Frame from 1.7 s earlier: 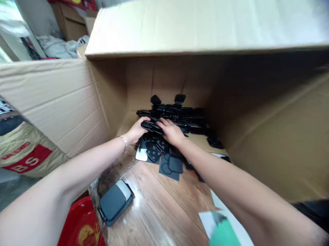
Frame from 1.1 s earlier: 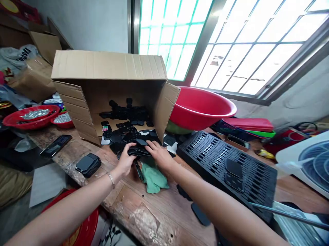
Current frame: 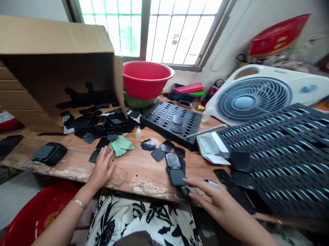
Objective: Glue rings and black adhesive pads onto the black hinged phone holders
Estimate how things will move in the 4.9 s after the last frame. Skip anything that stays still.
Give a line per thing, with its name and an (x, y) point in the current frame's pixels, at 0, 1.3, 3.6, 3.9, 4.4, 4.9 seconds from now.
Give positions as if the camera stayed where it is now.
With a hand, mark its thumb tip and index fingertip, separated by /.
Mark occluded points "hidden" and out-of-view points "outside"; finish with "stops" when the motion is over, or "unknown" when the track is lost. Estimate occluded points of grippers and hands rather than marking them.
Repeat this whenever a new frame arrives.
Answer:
black hinged phone holder: hidden hidden (186, 169) (184, 169) (139, 162) (129, 174)
left hand: (114, 162)/(114, 151) (112, 162)/(112, 149) (113, 162)/(110, 149) (113, 166)/(113, 154) (121, 151)/(124, 144) (128, 180)/(133, 156)
right hand: (191, 192)/(183, 181) (172, 167)/(181, 167) unknown

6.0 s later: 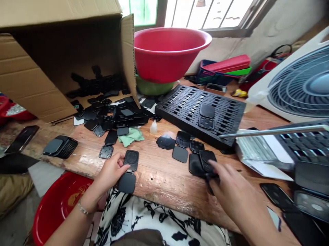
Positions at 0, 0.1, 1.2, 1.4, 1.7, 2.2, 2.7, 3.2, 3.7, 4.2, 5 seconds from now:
black hinged phone holder: (211, 174) (199, 175) (144, 175) stops
black hinged phone holder: hidden hidden (216, 172) (213, 171) (191, 179) (161, 180) stops
black hinged phone holder: hidden hidden hidden (199, 156) (199, 156) (199, 156) (199, 156) (193, 180) (179, 192) stops
black hinged phone holder: (181, 147) (181, 147) (181, 147) (181, 147) (181, 147) (181, 147) (181, 147) (181, 147) (181, 147) (185, 146) (203, 196)
left hand: (129, 164)/(126, 159) (128, 164)/(126, 158) (141, 174)/(148, 159) (149, 183)/(154, 159) (149, 189)/(152, 158) (148, 185)/(153, 158) (171, 199)/(171, 164) (169, 207)/(172, 165) (169, 204)/(173, 163) (188, 218)/(184, 173) (181, 208)/(189, 173)
right hand: (214, 176)/(208, 163) (206, 179)/(196, 167) (182, 177)/(178, 158) (208, 164)/(222, 154) (189, 166)/(186, 168) (170, 167)/(175, 155) (197, 168)/(204, 159) (212, 172)/(201, 167) (180, 165)/(177, 163) (183, 144)/(193, 132) (267, 211)/(257, 197)

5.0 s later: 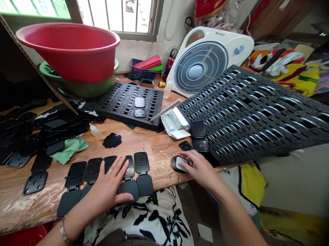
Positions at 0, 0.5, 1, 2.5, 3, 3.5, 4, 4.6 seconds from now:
green cloth: (70, 150) (70, 150) (70, 150) (70, 150) (59, 154) (100, 147) (135, 141) (136, 141)
black hinged phone holder: (38, 172) (38, 172) hidden (40, 165) (38, 171) (51, 183) (57, 190) (52, 192)
left hand: (132, 194)/(129, 161) (124, 181)/(122, 154) (49, 161)/(51, 151) (47, 171)/(39, 159) (44, 175)/(40, 163) (51, 189)/(60, 174) (56, 175)/(58, 164) (20, 164)/(33, 145)
right hand: (179, 162)/(175, 155) (132, 154)/(130, 149) (82, 154)/(79, 150) unknown

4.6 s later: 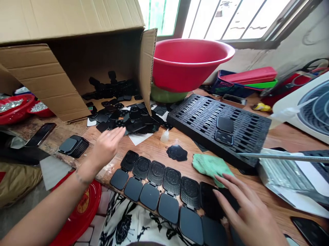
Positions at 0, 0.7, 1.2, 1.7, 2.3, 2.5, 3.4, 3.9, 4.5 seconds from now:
black hinged phone holder: hidden hidden hidden hidden hidden (121, 123) (153, 173) (158, 174) (99, 144)
left hand: (118, 139)/(127, 129) (110, 175)/(113, 163) (102, 174)/(108, 159) (97, 176)/(108, 163) (118, 143)/(122, 134) (128, 128)/(129, 124) (155, 185)/(157, 177) (161, 182)/(154, 182) (101, 151)/(104, 149)
right hand: (217, 191)/(214, 176) (206, 195)/(201, 182) (164, 184)/(157, 174) (120, 178)/(128, 158) (123, 177)/(128, 160) (137, 190)/(135, 173) (170, 189)/(155, 182) (162, 187)/(164, 180) (171, 192)/(166, 189)

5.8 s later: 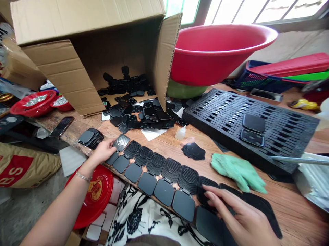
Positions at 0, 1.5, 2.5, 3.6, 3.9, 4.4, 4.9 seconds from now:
small white glue bottle: (180, 134) (180, 134) (187, 130) outside outside outside outside
left hand: (115, 146)/(118, 139) (192, 220)/(200, 182) outside/(220, 206) outside outside outside outside
right hand: (210, 198)/(203, 188) (197, 219)/(208, 178) (185, 135)/(188, 136) outside (327, 242)/(313, 232) (319, 237)/(310, 232) (321, 231)/(318, 229)

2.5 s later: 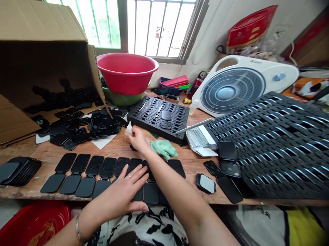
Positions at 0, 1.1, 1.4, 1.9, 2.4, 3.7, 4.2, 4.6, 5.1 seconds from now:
small white glue bottle: (129, 131) (199, 172) (196, 171) (196, 170) (197, 167) (199, 170) (185, 170) (175, 169) (180, 165)
left hand: (147, 209)/(152, 176) (193, 214)/(188, 188) (188, 208)/(187, 186) (187, 200)/(186, 185) (185, 200)/(186, 185) (186, 201)/(185, 184) (170, 207)/(168, 186) (170, 204)/(167, 186) (168, 202)/(168, 186)
right hand: (127, 135)/(130, 135) (192, 168)/(193, 166) (190, 167)/(190, 166) (190, 167)/(190, 167) (191, 164)/(192, 164) (193, 166)/(194, 165) (180, 167)/(180, 166) (169, 168)/(170, 167) (174, 164)/(178, 167)

